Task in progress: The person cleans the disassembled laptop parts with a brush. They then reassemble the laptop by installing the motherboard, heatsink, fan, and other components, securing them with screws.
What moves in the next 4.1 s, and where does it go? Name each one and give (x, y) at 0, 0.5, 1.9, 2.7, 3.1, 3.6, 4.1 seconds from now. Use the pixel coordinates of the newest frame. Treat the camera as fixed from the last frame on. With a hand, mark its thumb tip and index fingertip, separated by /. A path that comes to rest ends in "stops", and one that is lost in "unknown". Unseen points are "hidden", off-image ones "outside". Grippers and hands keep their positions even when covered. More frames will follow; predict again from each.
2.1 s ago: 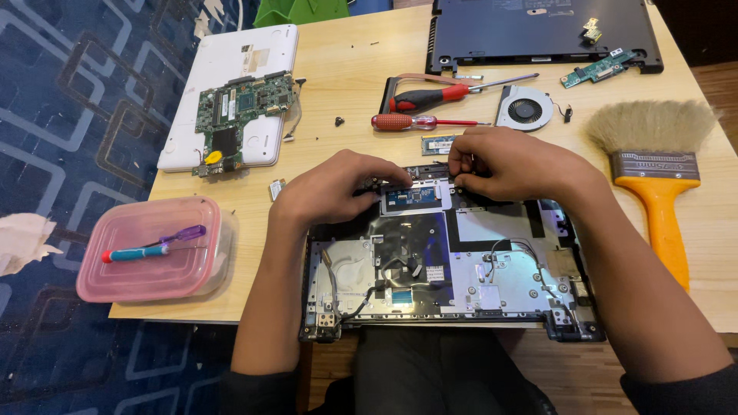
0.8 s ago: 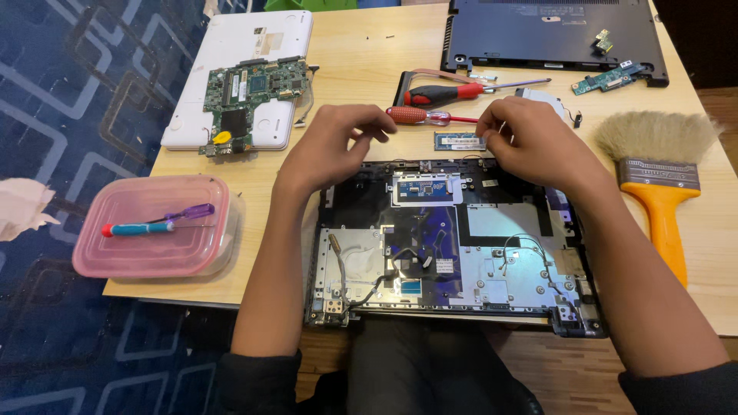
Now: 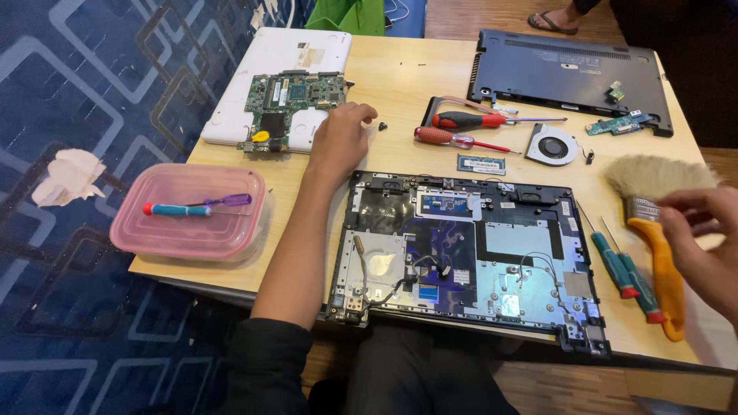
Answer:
teal precision screwdriver with red cap: (633, 274) (633, 274) (630, 270) (624, 262) (627, 263) (637, 249) (606, 241)
left hand: (354, 130)/(373, 119) (382, 125)/(390, 119) (370, 124)/(365, 121) (342, 145)/(352, 149) (338, 143)/(352, 148) (343, 143)/(349, 147) (445, 133)/(434, 127)
right hand: (663, 212)/(666, 201) (700, 260)/(711, 240) (639, 286)/(645, 269) (631, 280)/(642, 274) (630, 276)/(642, 275) (649, 270)/(655, 264) (616, 260)/(620, 240)

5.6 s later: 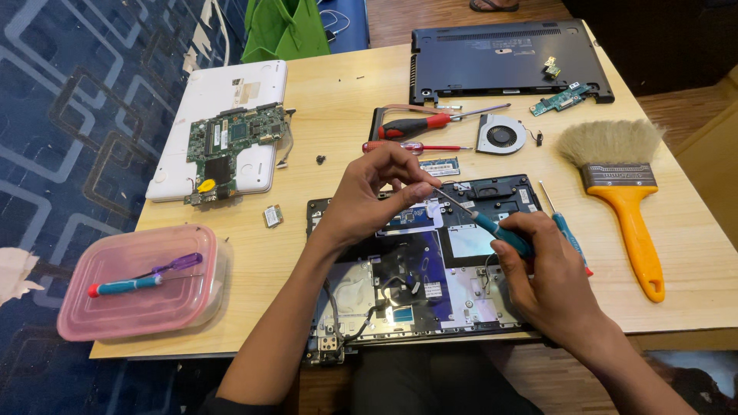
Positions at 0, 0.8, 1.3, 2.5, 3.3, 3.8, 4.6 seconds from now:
teal precision screwdriver with red cap: (490, 226) (538, 190) (475, 153) (473, 166) (453, 160) (446, 155) (442, 162)
tiny black screw: (435, 189) (473, 206) hidden hidden hidden hidden hidden
left hand: (432, 188)/(418, 178) (422, 205)/(415, 190) (432, 227)/(435, 216) (434, 227)/(433, 215) (428, 216)/(433, 204) (460, 141)/(454, 128) (440, 152)/(453, 139)
right hand: (502, 247)/(511, 223) (546, 191)/(554, 178) (470, 154)/(474, 142) (459, 178)/(463, 162) (442, 174)/(452, 154) (429, 170)/(448, 162) (435, 181)/(437, 171)

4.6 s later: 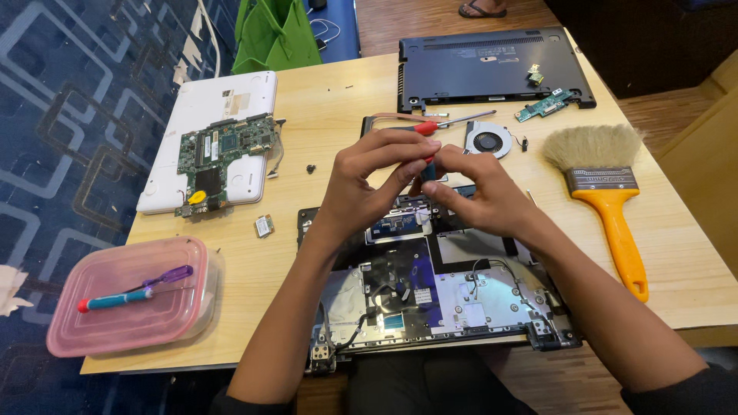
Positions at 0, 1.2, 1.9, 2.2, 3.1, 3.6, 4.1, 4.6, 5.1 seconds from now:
left hand: (426, 161)/(438, 148) (433, 162)/(447, 148) (432, 161)/(445, 149) (428, 158)/(438, 143) (425, 163)/(438, 144) (307, 148)/(304, 130) (307, 172)/(309, 154) (319, 155)/(318, 146) (318, 158)/(323, 155)
right hand: (423, 189)/(425, 179) (416, 198)/(426, 166) (424, 196)/(423, 181) (425, 189)/(412, 177) (422, 191)/(422, 179) (429, 186)/(449, 181) (441, 187)/(420, 169) (441, 192)/(424, 168) (442, 191)/(427, 166)

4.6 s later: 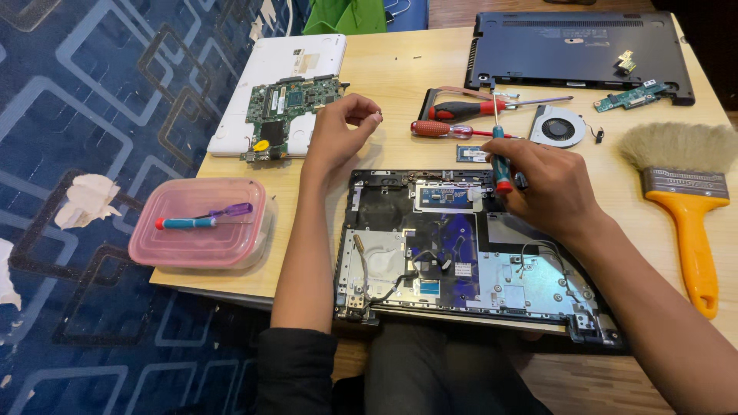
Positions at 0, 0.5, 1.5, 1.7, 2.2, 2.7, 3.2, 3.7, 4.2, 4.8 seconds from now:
teal precision screwdriver with red cap: (499, 148) (501, 146) (494, 157) (494, 157) (494, 157) (503, 150) (513, 137) (454, 132) (444, 148) (444, 154)
tiny black screw: (379, 111) (380, 124) (438, 120) (437, 120) (437, 120) (440, 128) (448, 125) (428, 158) (408, 191) (409, 191)
left hand: (379, 120)/(380, 111) (378, 124)/(383, 121) (439, 126)/(438, 114) (439, 123)/(438, 111) (436, 119)/(438, 114) (442, 130)/(444, 124) (436, 128)/(439, 115) (406, 123)/(407, 118) (410, 131)/(410, 124) (412, 132)/(413, 123)
right hand: (498, 172)/(486, 143) (500, 171)/(489, 142) (497, 178)/(482, 172) (496, 177)/(483, 172) (495, 176)/(482, 170) (505, 163)/(486, 155) (522, 138)/(499, 126) (436, 130)/(436, 142) (431, 146)/(431, 154) (430, 152)/(430, 157)

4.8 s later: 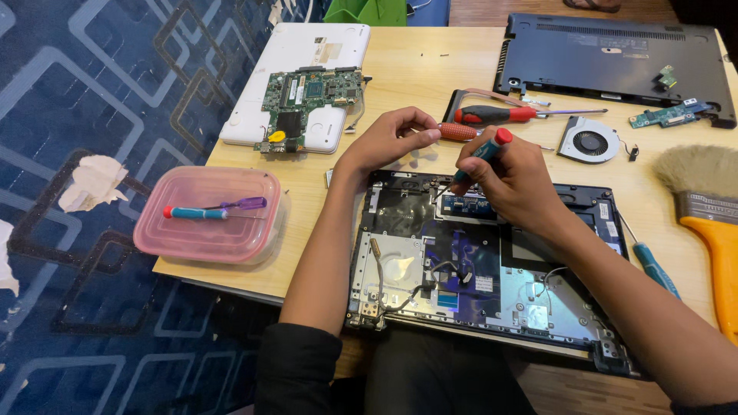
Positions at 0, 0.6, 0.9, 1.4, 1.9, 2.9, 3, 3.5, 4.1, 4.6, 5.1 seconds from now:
teal precision screwdriver with red cap: (475, 164) (451, 145) (440, 150) (438, 154) (437, 159) (439, 163) (441, 166) (442, 169) (440, 160) stops
left hand: (438, 136)/(438, 127) (449, 130)/(456, 102) (451, 136)/(449, 119) (441, 142)/(440, 124) (438, 147)/(436, 130) (443, 148)/(441, 134) (448, 150)/(446, 134) (449, 151)/(446, 139) (442, 143)/(446, 130) stops
right hand: (461, 161)/(459, 166) (427, 153)/(446, 160) (430, 162)/(423, 150) (429, 166)/(417, 159) (424, 176)/(417, 167) (422, 182)/(419, 168) (419, 187)/(427, 168) (420, 197)/(420, 183) (425, 183)/(422, 161) (433, 177)/(430, 158) (432, 175)/(425, 156)

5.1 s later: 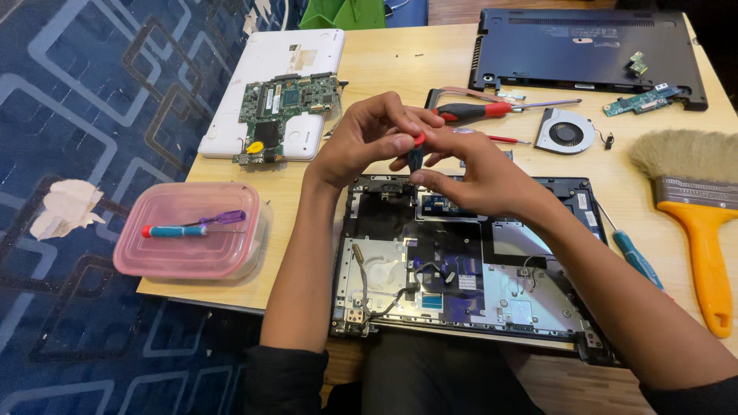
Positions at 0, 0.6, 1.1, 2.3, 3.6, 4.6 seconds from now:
teal precision screwdriver with red cap: (415, 160) (417, 161) (431, 151) (461, 134) stops
left hand: (413, 146)/(414, 135) (413, 147)/(416, 138) (411, 127)/(429, 105) (379, 156)/(383, 149) (383, 151)/(387, 146) (380, 143)/(381, 139)
right hand: (407, 178)/(398, 159) (412, 180)/(395, 160) (410, 169)/(422, 155) (444, 135)/(454, 132) (443, 140)/(451, 133) (443, 141)/(451, 135)

